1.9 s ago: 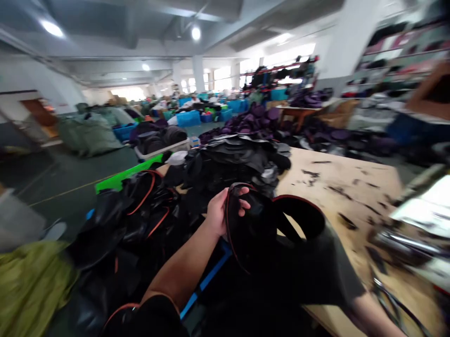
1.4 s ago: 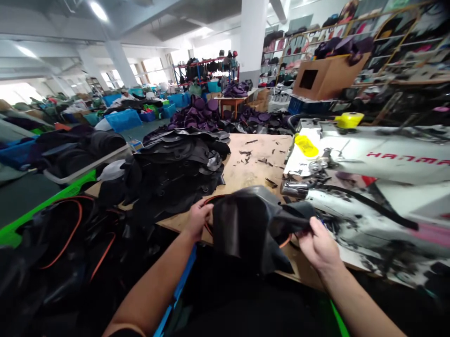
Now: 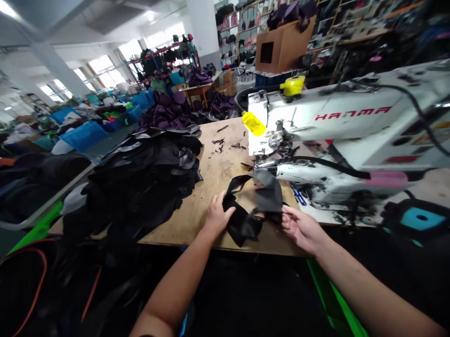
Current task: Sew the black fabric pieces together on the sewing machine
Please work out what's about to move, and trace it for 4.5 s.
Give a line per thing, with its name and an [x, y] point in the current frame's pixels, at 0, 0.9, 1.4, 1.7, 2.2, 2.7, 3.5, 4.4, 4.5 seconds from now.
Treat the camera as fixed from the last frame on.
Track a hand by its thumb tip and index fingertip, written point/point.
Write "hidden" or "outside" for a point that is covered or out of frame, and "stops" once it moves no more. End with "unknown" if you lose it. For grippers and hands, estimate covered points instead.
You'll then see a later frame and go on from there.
black fabric piece with orange piping: [253, 206] [269, 212] [271, 206] [275, 231] [286, 232] [266, 252] [243, 236] [242, 231] [242, 232]
small rounded black panel: hidden hidden hidden [436, 259] [372, 284] [249, 205] [235, 199] [243, 196] [243, 196]
left hand: [234, 211]/[228, 198] [252, 238]/[252, 246] [269, 205]/[264, 189] [263, 196]/[257, 202] [277, 206]/[273, 207] [242, 201]/[238, 202] [237, 170]/[239, 173] [254, 165]/[254, 168] [254, 165]/[254, 167]
right hand: [283, 206]/[284, 209] [265, 232]/[258, 225] [275, 200]/[267, 206] [372, 247]/[365, 237] [381, 254]/[376, 247] [260, 213]/[264, 189] [245, 175]/[243, 182] [254, 170]/[254, 176] [254, 170]/[253, 175]

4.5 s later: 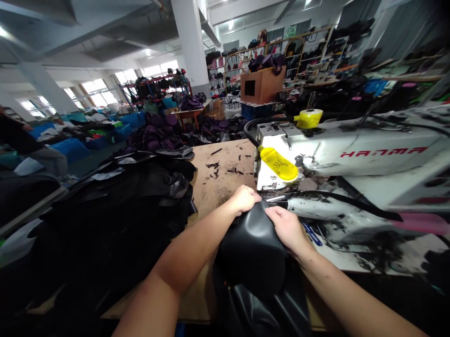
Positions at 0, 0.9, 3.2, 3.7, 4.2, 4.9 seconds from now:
black fabric piece with orange piping: [260, 307] [268, 282] [242, 219] [240, 212] [252, 220] [259, 249]
small rounded black panel: [253, 243] [246, 216] hidden hidden hidden hidden
left hand: [262, 200]/[262, 203] [250, 244]/[253, 242] unknown
right hand: [266, 209]/[264, 215] [269, 242]/[265, 242] [267, 227]/[263, 217] unknown

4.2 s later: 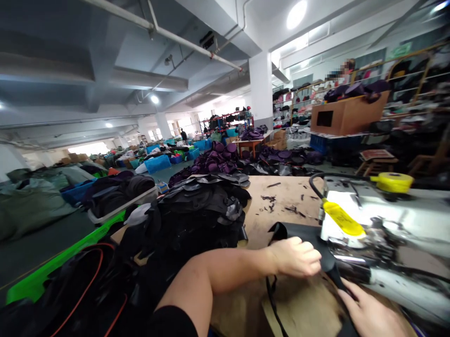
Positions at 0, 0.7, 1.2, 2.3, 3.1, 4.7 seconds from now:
black fabric piece with orange piping: [309, 267] [316, 303] [298, 286] [294, 262] [290, 242] [291, 234]
left hand: [310, 264]/[305, 263] [317, 262]/[317, 262] [319, 258]/[323, 253] [328, 262]/[326, 262] [334, 262]/[329, 259] [342, 275]/[335, 273]
right hand: [340, 286]/[329, 280] [338, 275]/[323, 264] [334, 271]/[334, 270] [331, 266]/[323, 268] [331, 269]/[317, 263] [331, 263]/[326, 264]

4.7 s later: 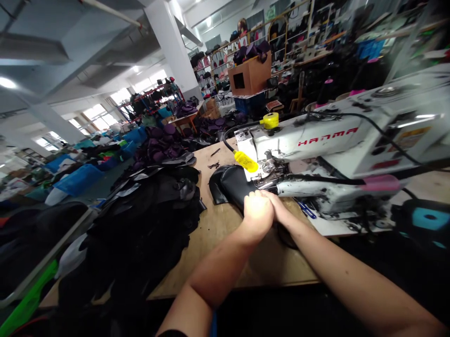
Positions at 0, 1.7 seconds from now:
black fabric piece with orange piping: [232, 189] [226, 182]
black-handled scissors: [285, 237] [281, 228]
left hand: [265, 201]/[262, 201] [245, 184]/[244, 185]
right hand: [260, 196]/[257, 198] [289, 236]/[282, 219]

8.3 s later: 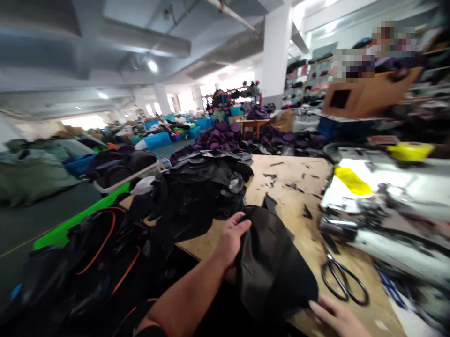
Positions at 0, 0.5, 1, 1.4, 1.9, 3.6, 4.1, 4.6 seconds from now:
black fabric piece with orange piping: [270, 206] [270, 206] [270, 206] [270, 206] hidden [281, 259] [289, 236] [288, 234]
large black fabric panel: [271, 267] [338, 323] [322, 328] [309, 314] [269, 244] [301, 236] [301, 213] [294, 203]
left hand: [253, 222]/[252, 221] [264, 251]/[260, 236] [317, 290]/[308, 292] [251, 228]/[242, 217] [255, 205]/[251, 209] [325, 216]/[327, 216] [316, 191]/[319, 190] [294, 215]/[294, 215]
right hand: [315, 298]/[316, 298] [403, 299]/[397, 296] [340, 285]/[332, 283] [318, 275]/[329, 290] [273, 208]/[278, 213] [339, 236]/[348, 253] [332, 223]/[329, 232] [331, 223]/[329, 232]

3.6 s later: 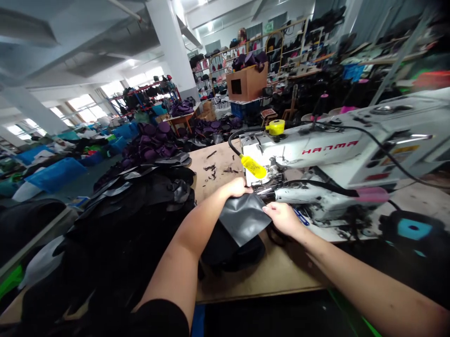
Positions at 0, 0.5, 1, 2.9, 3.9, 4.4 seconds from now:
black fabric piece with orange piping: [236, 255] [233, 230] [232, 224] [239, 249] [229, 239] [232, 234]
large black fabric panel: [243, 220] [236, 200] [229, 192] [228, 200] [232, 203] [229, 200]
left hand: [252, 192]/[253, 191] [238, 177]/[240, 174] [233, 203]/[233, 202] [258, 202]/[257, 201] [253, 230]/[254, 217] [258, 212]/[258, 208]
right hand: [263, 207]/[272, 216] [257, 196]/[258, 204] [257, 196]/[258, 204] unknown

